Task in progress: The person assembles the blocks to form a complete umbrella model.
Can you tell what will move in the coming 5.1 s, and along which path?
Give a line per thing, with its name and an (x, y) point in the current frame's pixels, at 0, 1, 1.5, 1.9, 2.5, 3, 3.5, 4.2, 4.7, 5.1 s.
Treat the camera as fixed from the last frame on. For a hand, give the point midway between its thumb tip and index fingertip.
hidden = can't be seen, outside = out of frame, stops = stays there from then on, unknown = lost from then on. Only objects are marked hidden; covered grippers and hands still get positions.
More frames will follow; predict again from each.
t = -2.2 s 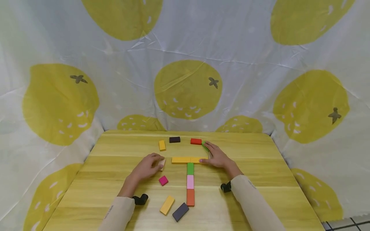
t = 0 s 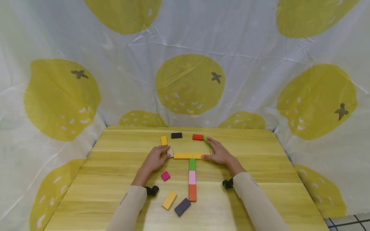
yellow rectangular block: (164, 141) (164, 141) (164, 141) (165, 142) (168, 141) (173, 140) (175, 141) stops
left hand: (166, 151) (166, 151) (161, 145) (163, 144) (168, 146) (172, 145) (174, 147) stops

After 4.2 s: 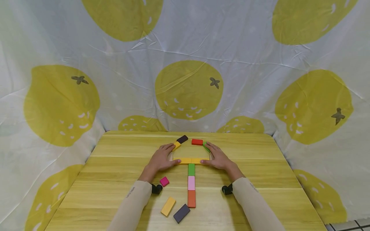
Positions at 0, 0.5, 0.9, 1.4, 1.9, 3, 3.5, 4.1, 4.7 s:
left hand: (174, 153) (174, 154) (174, 154) (174, 154) (177, 149) (184, 149) (185, 150) unknown

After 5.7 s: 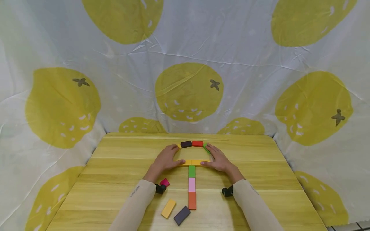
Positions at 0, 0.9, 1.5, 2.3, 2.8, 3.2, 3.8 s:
left hand: (178, 155) (175, 157) (172, 173) (176, 194) (178, 200) (181, 208) (181, 211)
right hand: (200, 154) (202, 155) (197, 175) (188, 189) unknown

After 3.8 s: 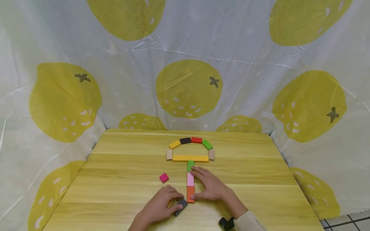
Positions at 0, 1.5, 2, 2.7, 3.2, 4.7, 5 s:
left hand: (180, 204) (182, 206) (182, 207) (181, 204) (170, 204) (164, 202) (165, 204)

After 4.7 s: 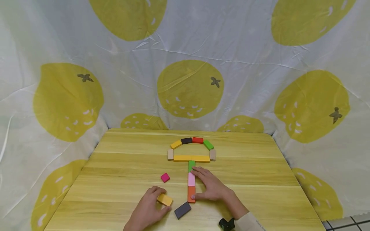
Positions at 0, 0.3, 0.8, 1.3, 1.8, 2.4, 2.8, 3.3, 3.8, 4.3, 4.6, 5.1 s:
left hand: (165, 202) (165, 204) (168, 202) (169, 201) (170, 202) (171, 202) (171, 203) (172, 202) (162, 184) (162, 179) (162, 179) (162, 183)

